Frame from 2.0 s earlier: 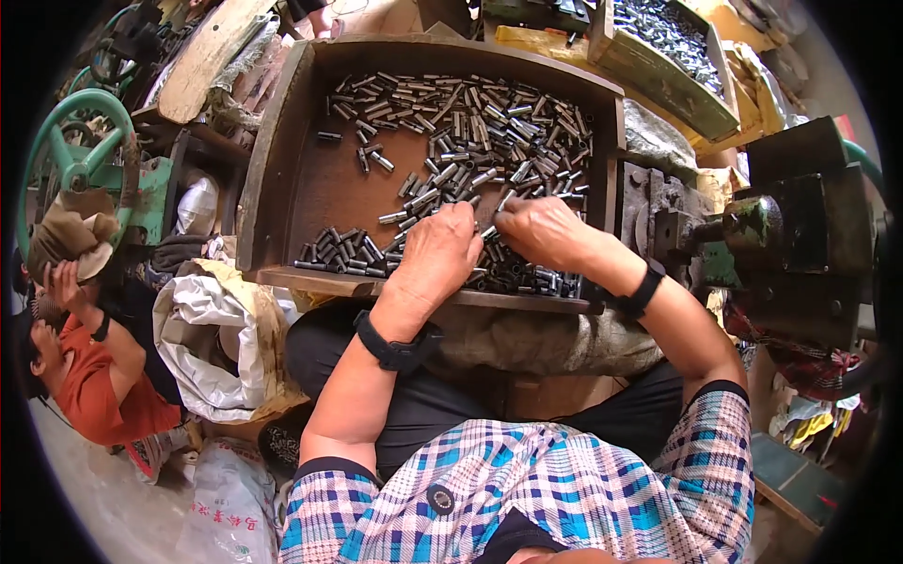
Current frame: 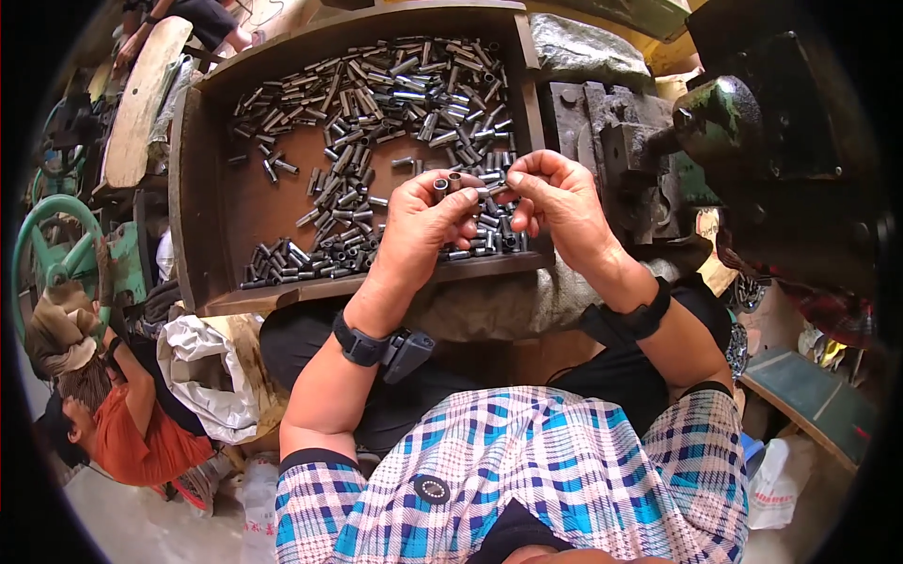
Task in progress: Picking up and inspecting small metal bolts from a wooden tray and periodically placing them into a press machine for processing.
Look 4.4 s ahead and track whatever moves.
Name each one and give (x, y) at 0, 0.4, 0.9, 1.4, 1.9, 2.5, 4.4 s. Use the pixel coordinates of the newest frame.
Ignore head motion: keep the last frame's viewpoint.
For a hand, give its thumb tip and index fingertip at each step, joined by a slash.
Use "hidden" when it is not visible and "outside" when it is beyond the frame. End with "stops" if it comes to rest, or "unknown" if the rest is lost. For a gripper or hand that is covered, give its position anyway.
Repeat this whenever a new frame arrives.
bunch of small metal sleeves: (446, 185) (452, 186) (432, 189) (426, 210) (425, 194) (462, 187) (575, 142)
small metal bolt: (492, 189) (492, 190) (474, 196) (474, 207) (460, 192) (500, 190) (592, 152)
left hand: (470, 192)/(476, 185) (481, 193)/(483, 186) (463, 201)/(462, 196) (462, 210)/(455, 207) (450, 193)/(454, 190) (486, 193)/(481, 188) (586, 156)/(579, 153)
right hand: (516, 173)/(513, 176) (514, 178)/(512, 182) (493, 192)/(496, 194) (493, 203)/(496, 204) (486, 201)/(486, 200) (849, 374)/(864, 363) (851, 303)/(870, 289)

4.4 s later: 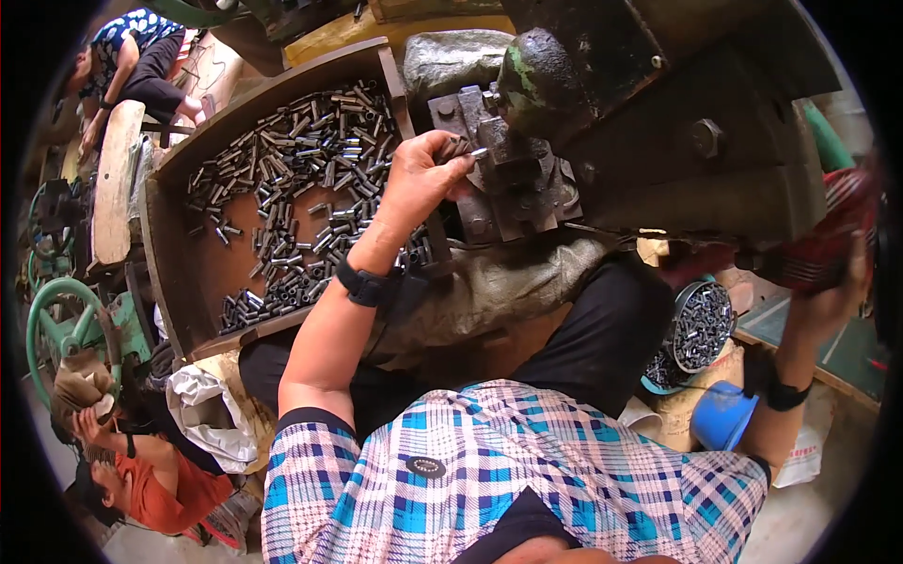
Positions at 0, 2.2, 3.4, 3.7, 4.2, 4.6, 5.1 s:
green press handwheel with red plaid cloth: (840, 226) hidden (753, 263) (753, 263) (753, 263) (753, 263) hidden
bunch of small metal sleeves: (460, 149) (485, 153) hidden hidden hidden hidden hidden
left hand: (472, 160)/(467, 159) (476, 154)/(483, 148) (357, 239)/(352, 220) (368, 247)/(361, 239) (370, 256)/(359, 246) (367, 249)/(356, 239) (366, 244)/(360, 233)

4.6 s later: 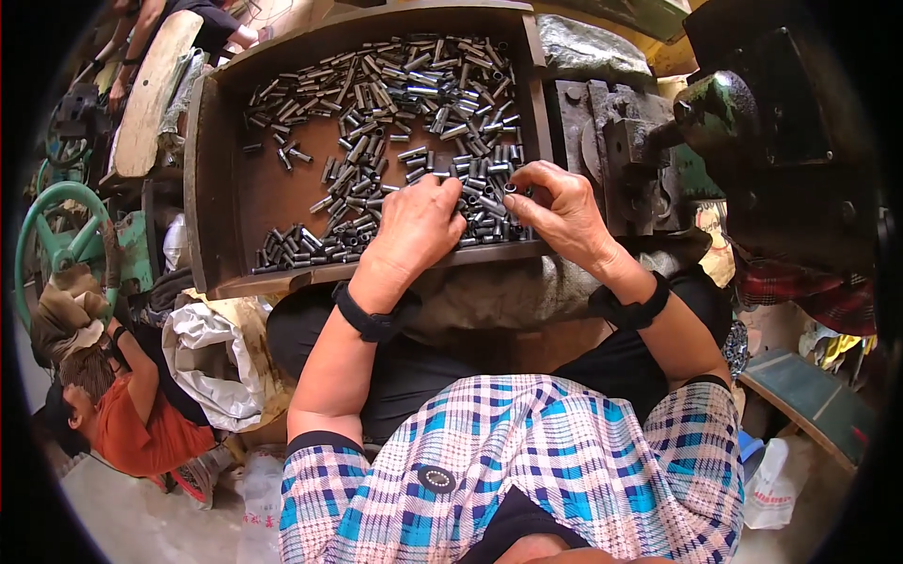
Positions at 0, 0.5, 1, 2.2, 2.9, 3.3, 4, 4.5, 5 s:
small metal bolt: (511, 188) (519, 192) (524, 196) (526, 185) (514, 192) (516, 191) (519, 187) (403, 152) (426, 166)
left hand: (455, 212)/(446, 199) (456, 207)/(454, 193) (488, 206)/(489, 197) (499, 206)/(496, 190) (492, 189)/(499, 185) (498, 189)/(504, 186) (511, 219)/(523, 185) (405, 160)/(412, 150) (431, 199)/(417, 186)
right hand: (511, 200)/(518, 190) (523, 201)/(536, 199) (534, 200)/(525, 196) (543, 186)/(538, 180) (537, 185)/(530, 185) (540, 183)/(534, 182) (522, 202)/(519, 196) (508, 207)/(505, 200) (511, 207)/(522, 191)

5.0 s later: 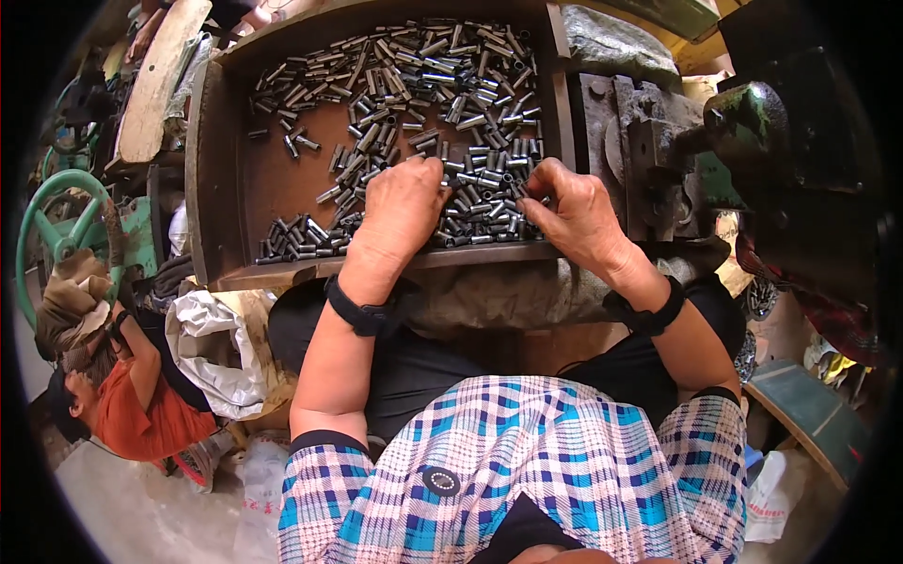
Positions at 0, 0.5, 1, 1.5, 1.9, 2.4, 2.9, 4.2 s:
small metal bolt: (441, 157) (465, 172) (487, 187) (495, 177) (495, 178) (493, 178) (494, 179) (396, 175)
small metal bolt: hidden (534, 183) (534, 196) (530, 183) (533, 187) (531, 190) (532, 191) (406, 172)
left hand: (445, 191)/(430, 177) (472, 182)/(459, 172) (505, 197)/(504, 189) (509, 187)/(514, 180) (511, 186)/(515, 182) (510, 185)/(511, 184) (511, 181)/(514, 187) (409, 182)/(411, 174)
right hand: (529, 203)/(541, 187) (533, 194)/(527, 180) (544, 182)/(545, 183) (555, 167)/(546, 174) (559, 169)/(550, 181) (555, 174)/(549, 183) (555, 178)/(548, 184) (465, 152)/(460, 145)

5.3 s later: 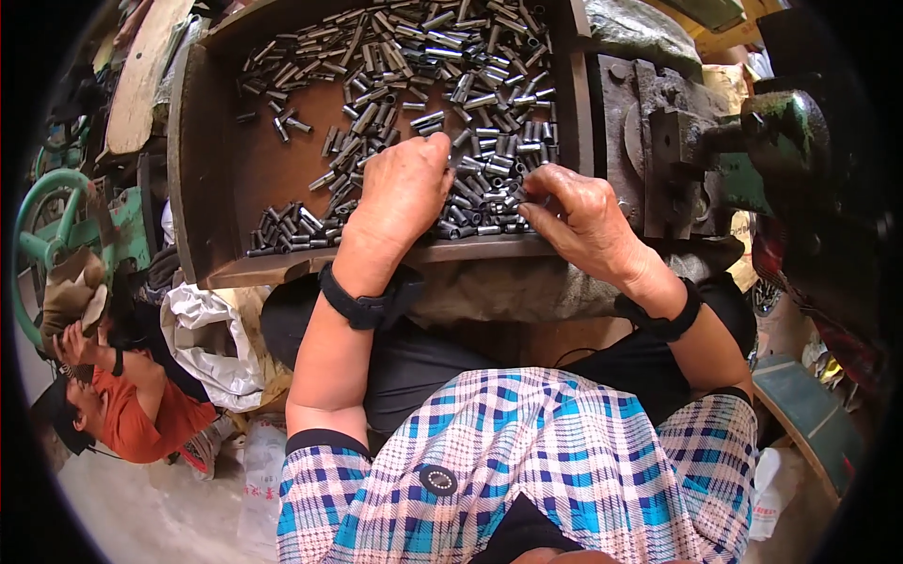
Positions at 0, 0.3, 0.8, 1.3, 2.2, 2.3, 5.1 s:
small metal bolt: (441, 160) (455, 160) (473, 157) (472, 158) (477, 170) (479, 173) (635, 117)
small metal bolt: (453, 160) (466, 161) (489, 160) (489, 161) (496, 169) (498, 171) (644, 121)
small metal bolt: hidden (536, 178) (521, 182) (526, 183) (536, 187) (537, 190) (650, 135)
left hand: (448, 170)/(433, 159) (465, 168)/(456, 151) (494, 171)/(502, 165) (499, 173)/(507, 169) (509, 180)/(513, 172) (511, 183)/(516, 174) (649, 135)/(641, 129)
right hand: (531, 208)/(537, 191) (541, 194)/(543, 182) (548, 187)/(538, 186) (553, 182)/(541, 183) (562, 179)/(553, 181) (564, 179)/(554, 183) unknown

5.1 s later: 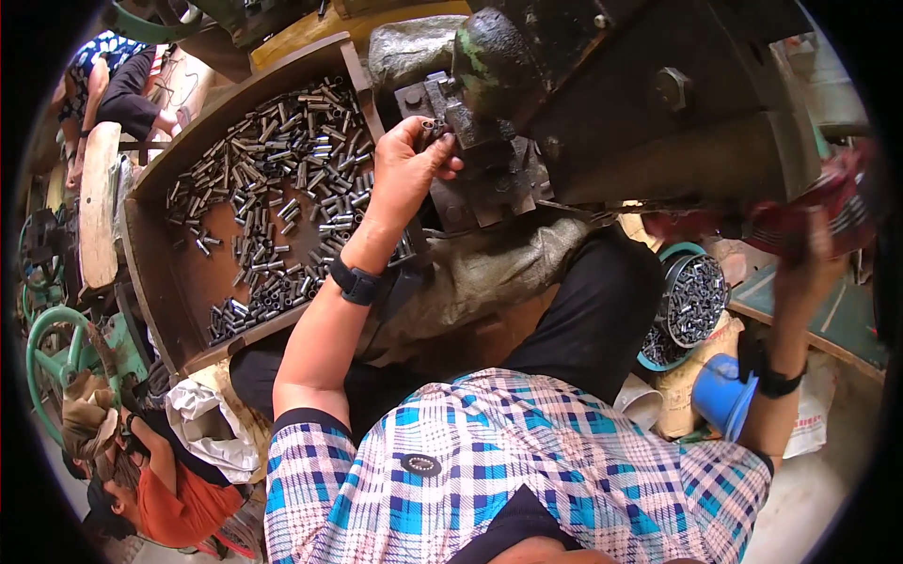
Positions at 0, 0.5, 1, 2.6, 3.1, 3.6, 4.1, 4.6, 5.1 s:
green press handwheel with red plaid cloth: (832, 204) (841, 198) (847, 192) (840, 165) (810, 150) (773, 110) (828, 111) stops
small metal bolt: (430, 131) (427, 136) (437, 135) (451, 141) hidden hidden hidden hidden hidden
small metal bolt: (440, 130) (438, 132) (456, 139) hidden hidden hidden hidden hidden hidden
left hand: (447, 139)/(443, 137) (429, 149)/(426, 144) (444, 140)/(447, 132) (445, 139)/(449, 133) (397, 168)/(393, 150) (341, 258)/(331, 235) (349, 240)/(339, 235) (351, 245)/(340, 242) (310, 244)/(301, 241)

